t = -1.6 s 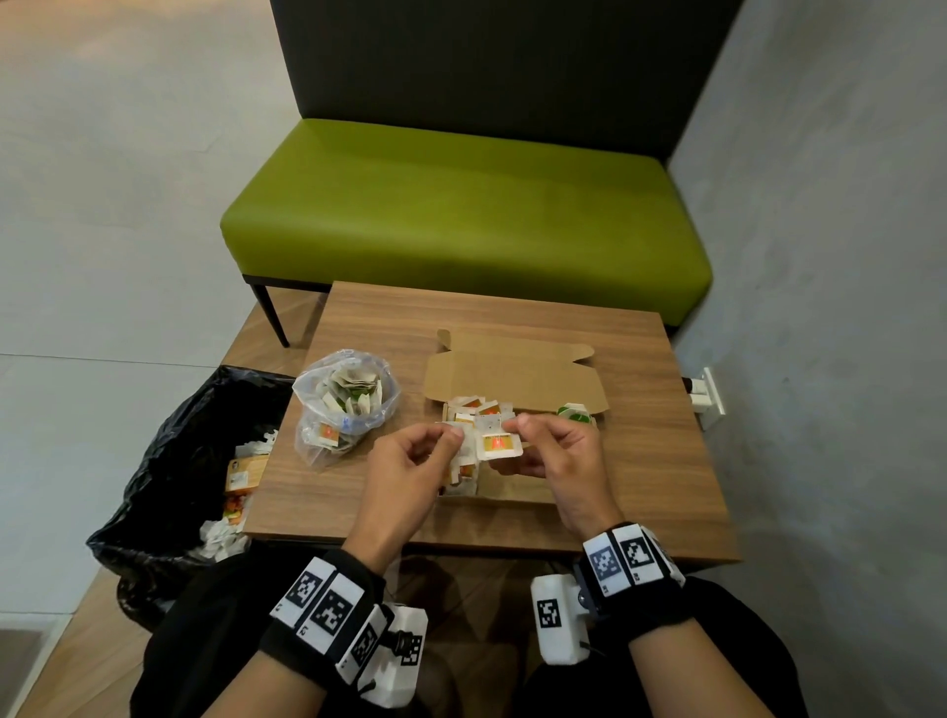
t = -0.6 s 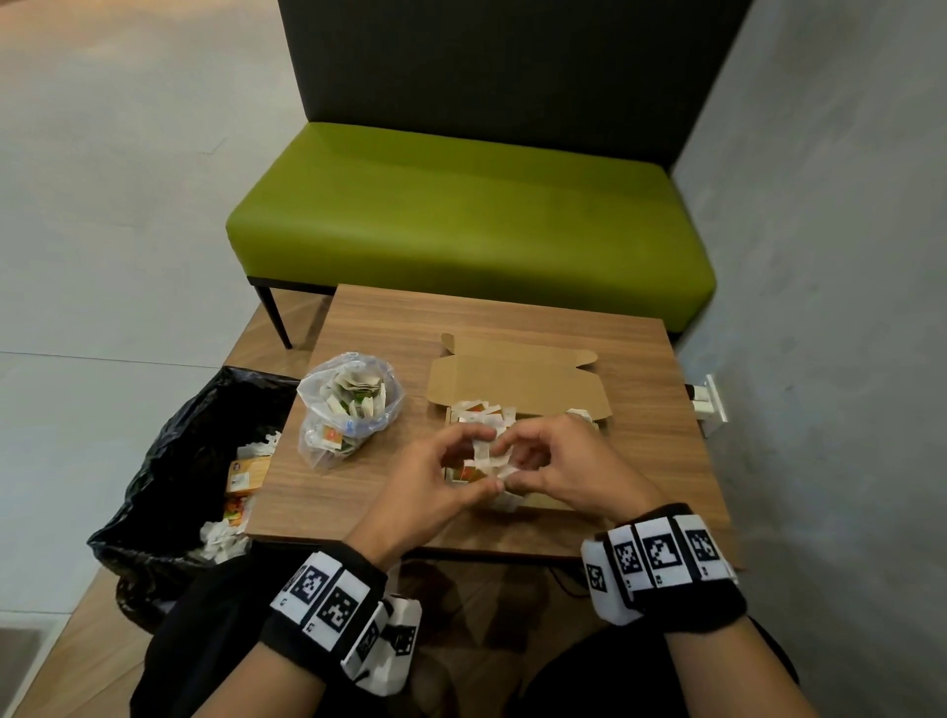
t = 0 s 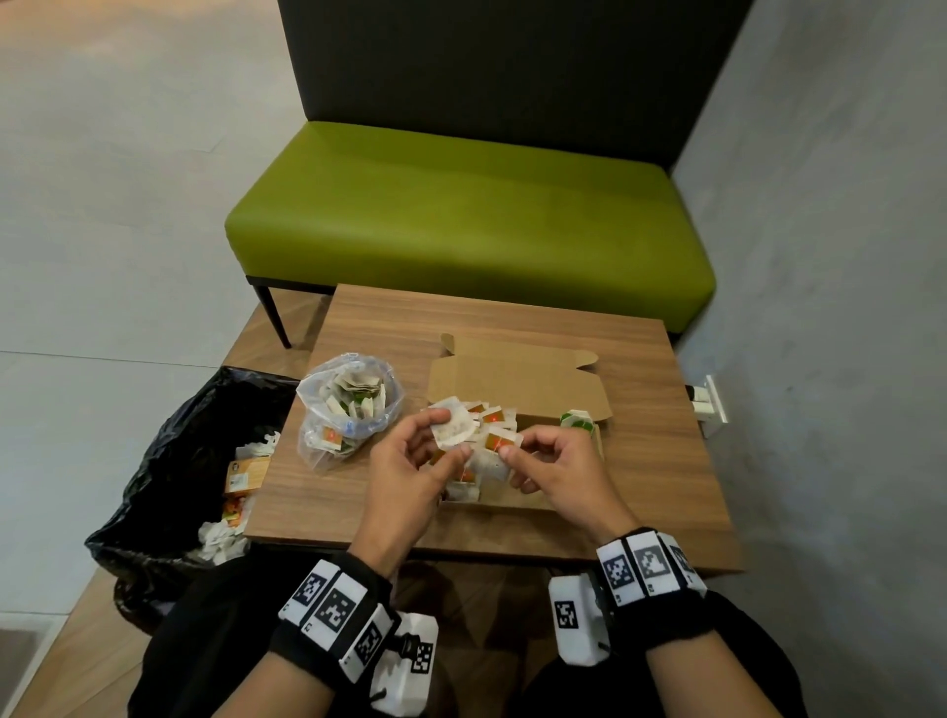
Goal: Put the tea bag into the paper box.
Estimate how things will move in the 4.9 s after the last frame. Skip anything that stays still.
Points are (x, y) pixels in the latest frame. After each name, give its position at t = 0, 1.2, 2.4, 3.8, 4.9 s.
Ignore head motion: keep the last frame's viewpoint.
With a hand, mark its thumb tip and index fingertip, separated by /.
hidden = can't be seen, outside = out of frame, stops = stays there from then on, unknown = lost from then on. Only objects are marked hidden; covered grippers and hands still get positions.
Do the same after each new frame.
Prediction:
tea bag with orange tag: (465, 431) (465, 439) (472, 458) (500, 456) hidden
left hand: (466, 452)/(452, 417) (439, 461)/(459, 422) (456, 447)/(472, 454) (452, 485)/(448, 459) (349, 410)/(333, 393)
right hand: (502, 451)/(503, 456) (470, 467)/(469, 457) (474, 456)/(486, 451) (514, 458)/(520, 456) (459, 402)/(459, 395)

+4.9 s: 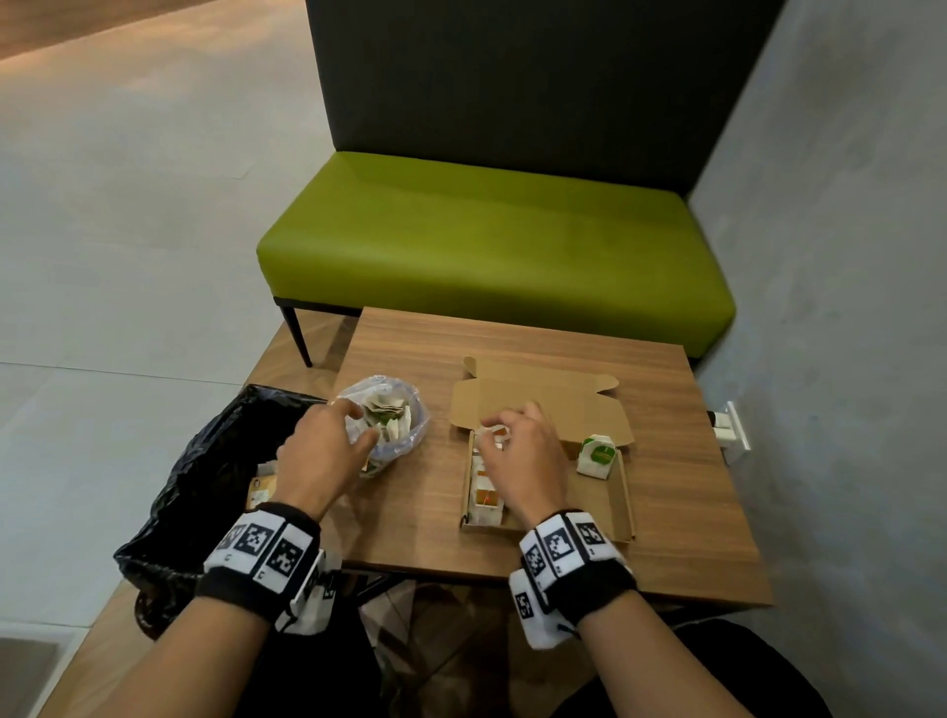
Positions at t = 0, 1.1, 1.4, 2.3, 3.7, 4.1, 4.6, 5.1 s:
pair of tea bags with orange tags: hidden hidden (392, 421) (539, 480) (536, 499) (530, 506) (532, 505) (559, 471)
clear plastic bag of tea bags: (385, 420) (376, 439) (379, 430) (382, 441) stops
left hand: (377, 431)/(360, 414) (386, 474)/(358, 424) (377, 445)/(347, 410) (525, 473)/(528, 466) (502, 486)/(509, 482) (517, 501)/(524, 483) (518, 495)/(531, 484) (483, 481)/(482, 470)
right hand: (483, 425)/(483, 419) (392, 418)/(396, 422) (419, 423)/(425, 421) (559, 468)/(562, 449) (552, 501)/(553, 491) (529, 503)/(539, 491) (527, 505)/(535, 487) (565, 476)/(565, 472)

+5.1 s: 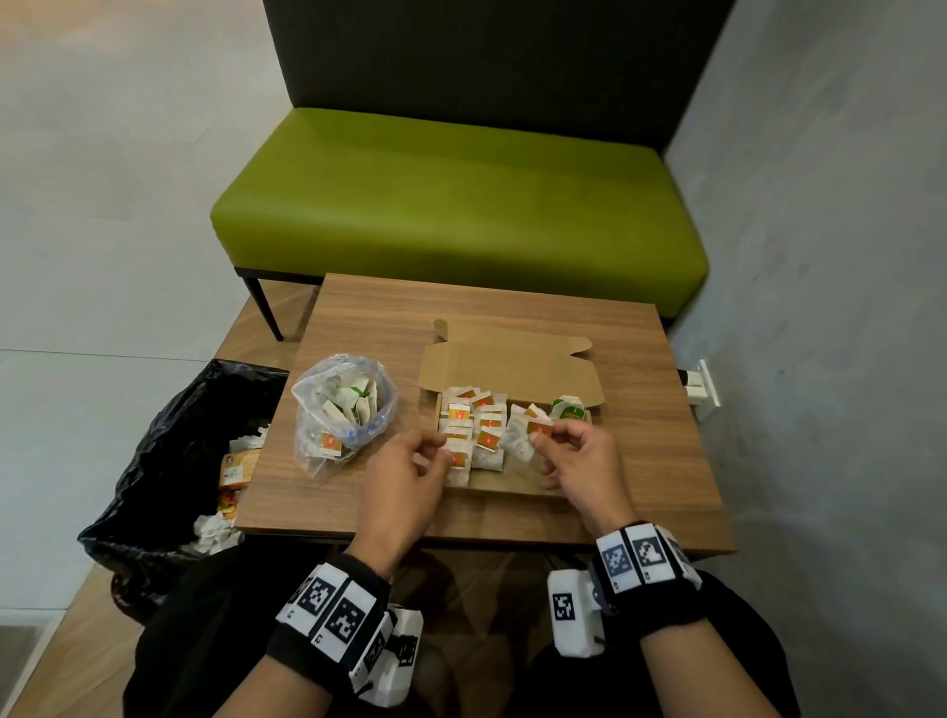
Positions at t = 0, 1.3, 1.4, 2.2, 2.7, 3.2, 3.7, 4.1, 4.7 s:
pair of tea bags with orange tags: (524, 431) (492, 447) (492, 448) (485, 458) (485, 465) stops
clear plastic bag of tea bags: (343, 409) (343, 409) (343, 409) (343, 409) (343, 409) (353, 404) (350, 442) (349, 445) (343, 447)
left hand: (449, 446)/(448, 434) (448, 468)/(440, 443) (448, 468)/(439, 442) (450, 467)/(439, 439) (447, 460)/(437, 436) (355, 417)/(333, 396) (362, 471)/(326, 424) (365, 476)/(325, 432) (365, 481)/(323, 434)
right hand: (532, 437)/(532, 433) (474, 478)/(509, 443) (472, 473)/(508, 446) (481, 474)/(492, 467) (497, 455)/(508, 464) (487, 443)/(488, 449) (376, 440)/(381, 431) (365, 458)/(389, 450) (362, 448)/(374, 439)

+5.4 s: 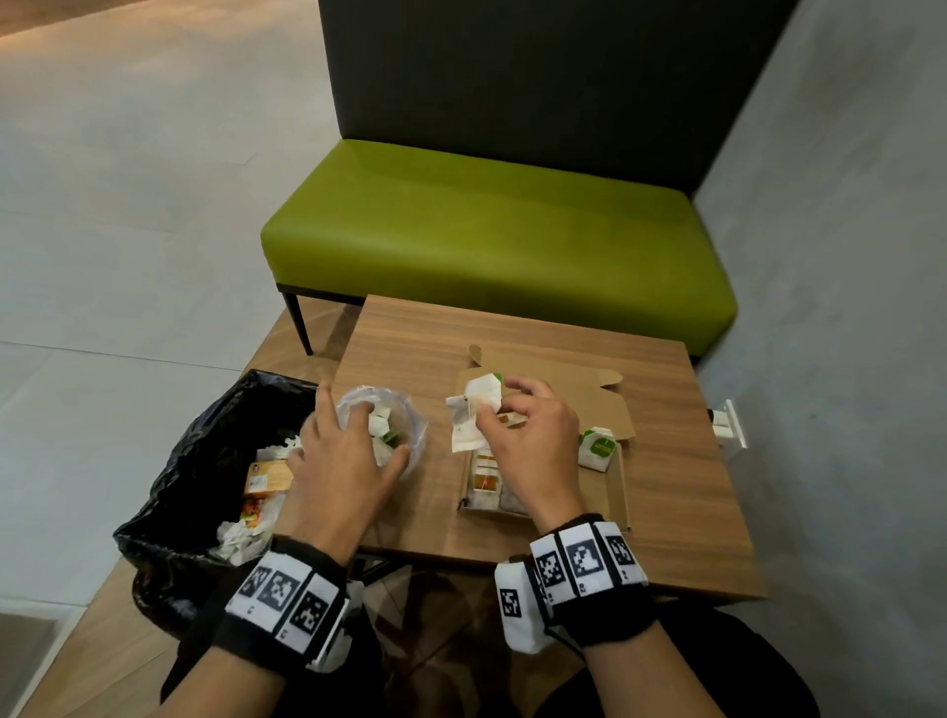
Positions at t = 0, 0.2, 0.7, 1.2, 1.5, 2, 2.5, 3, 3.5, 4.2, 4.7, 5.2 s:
tea bag with green tag: (482, 394) (489, 427) (499, 452) (510, 466) (591, 447) (596, 459) (598, 456) stops
tea bag with orange tag: (465, 428) (467, 453) (467, 463) (475, 457) (478, 466) (487, 478) (520, 492) (529, 481) (527, 493) (518, 490) stops
clear plastic bag of tea bags: (383, 431) (379, 442) (379, 442) (379, 442) (379, 442) (379, 442) (379, 442) (379, 442) (379, 442) (379, 442) (379, 442) (380, 450)
left hand: (408, 449)/(370, 407) (471, 504)/(466, 435) (476, 459)/(486, 466) (491, 456)/(503, 456) (478, 452)/(492, 462) (487, 477)/(489, 459) (525, 506)/(503, 461) (522, 502)/(509, 433) (490, 494)/(488, 479) (490, 493)/(488, 484) (351, 418)/(317, 401) (352, 443)/(343, 420)
right hand: (479, 407)/(477, 412) (477, 439)/(480, 453) (491, 434)/(486, 468) (522, 453)/(520, 441) (600, 440)/(598, 435) (607, 450)/(603, 448) (549, 468)/(548, 451) (534, 483)/(537, 490) (529, 496)/(533, 501) (514, 499)/(532, 502) (524, 455)/(531, 473) (387, 451)/(395, 456)

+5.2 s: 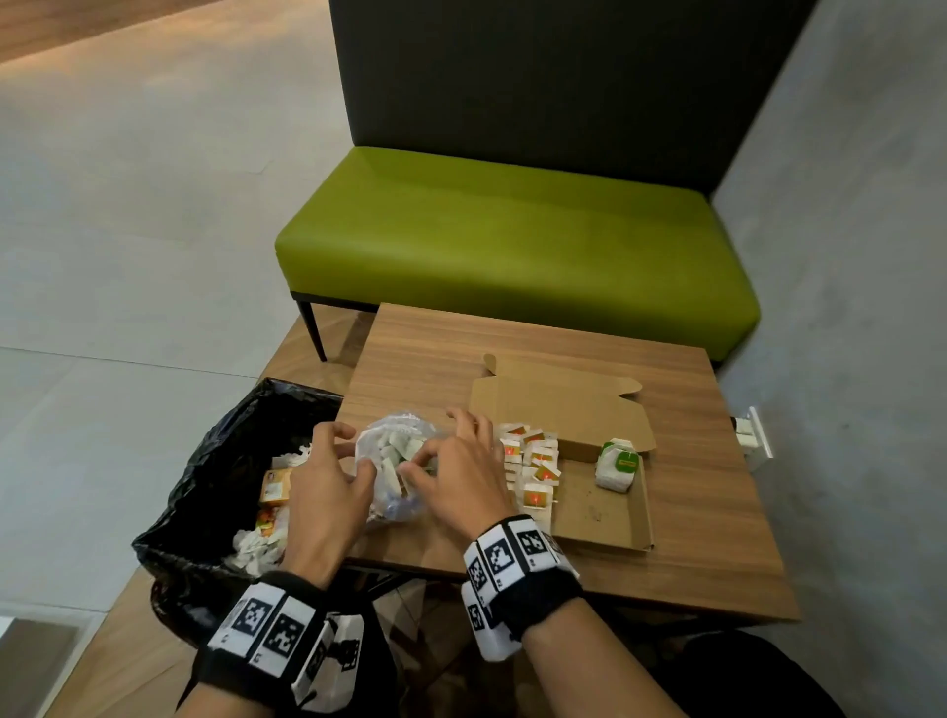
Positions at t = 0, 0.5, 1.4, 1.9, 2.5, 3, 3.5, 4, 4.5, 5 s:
tea bag with orange tag: hidden (413, 445) (531, 471) (539, 476) (551, 481) (531, 478) (502, 457) (512, 478) (508, 482) (533, 478)
tea bag with orange tag and loose string: hidden hidden (514, 476) (496, 456) (492, 481) (482, 484) (469, 478) (464, 488) stops
left hand: (365, 458)/(355, 434) (357, 460)/(351, 440) (543, 484)/(547, 451) (504, 458)/(507, 454) (498, 463)/(521, 458) (520, 471)/(529, 475) (489, 454)/(498, 455) (499, 480)/(503, 469) (498, 481)/(504, 481) (533, 512)/(536, 480)
right hand: (401, 466)/(409, 470) (425, 446)/(427, 460) (536, 469)/(541, 481) (545, 476)/(545, 453) (561, 474)/(575, 449) (539, 513)/(534, 463) (503, 531)/(498, 537) (498, 504)/(489, 488) (523, 491)/(536, 463) (536, 472)/(537, 462)

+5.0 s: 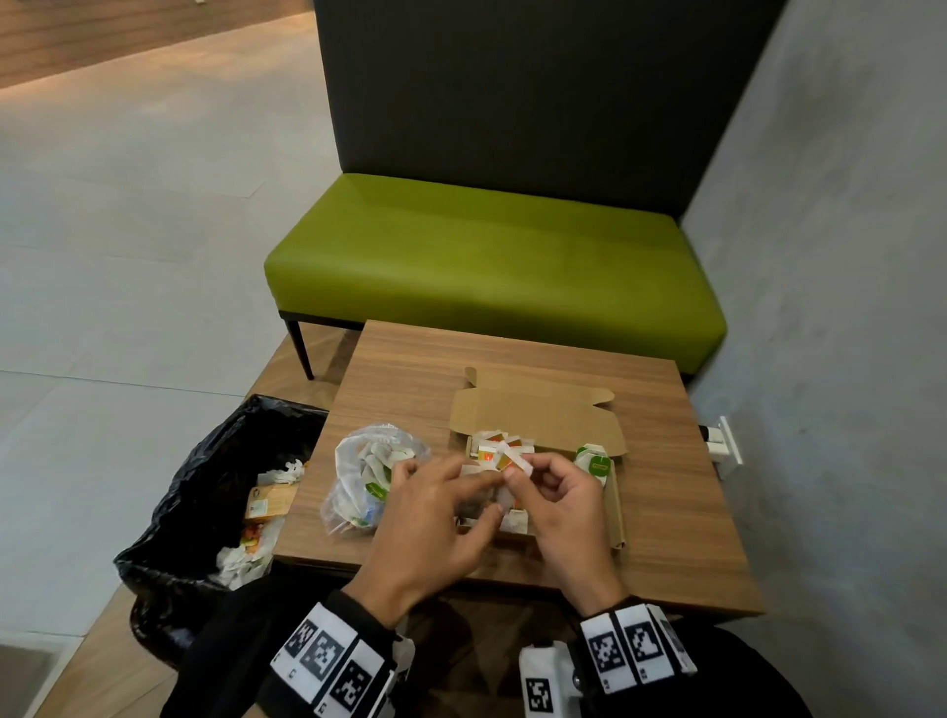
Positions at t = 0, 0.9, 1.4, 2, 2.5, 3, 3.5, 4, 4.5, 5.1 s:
tea bag with orange tag: (506, 475) (514, 506) (517, 507) hidden hidden (518, 509) hidden hidden hidden hidden
tea bag with orange tag and loose string: (437, 485) (434, 480) (432, 458) (472, 464) (464, 463) (467, 491) (484, 546) (497, 542) (485, 555) (485, 532)
left hand: (505, 505)/(509, 478) (455, 471)/(467, 461) (444, 441)/(461, 430) (475, 458)/(455, 400) (469, 458)/(446, 407) (479, 491)/(462, 449) (494, 533)/(479, 483) (489, 544)/(491, 496) (485, 543)/(477, 492) (493, 557)/(477, 501)
right hand: (509, 471)/(510, 461) (516, 502)/(517, 498) (512, 507)/(522, 477) (466, 507)/(473, 441) (465, 534)/(451, 517) (459, 589)/(498, 568) (496, 548)/(489, 538) (507, 513)/(499, 498) (500, 529)/(485, 512) (504, 515)/(491, 501)

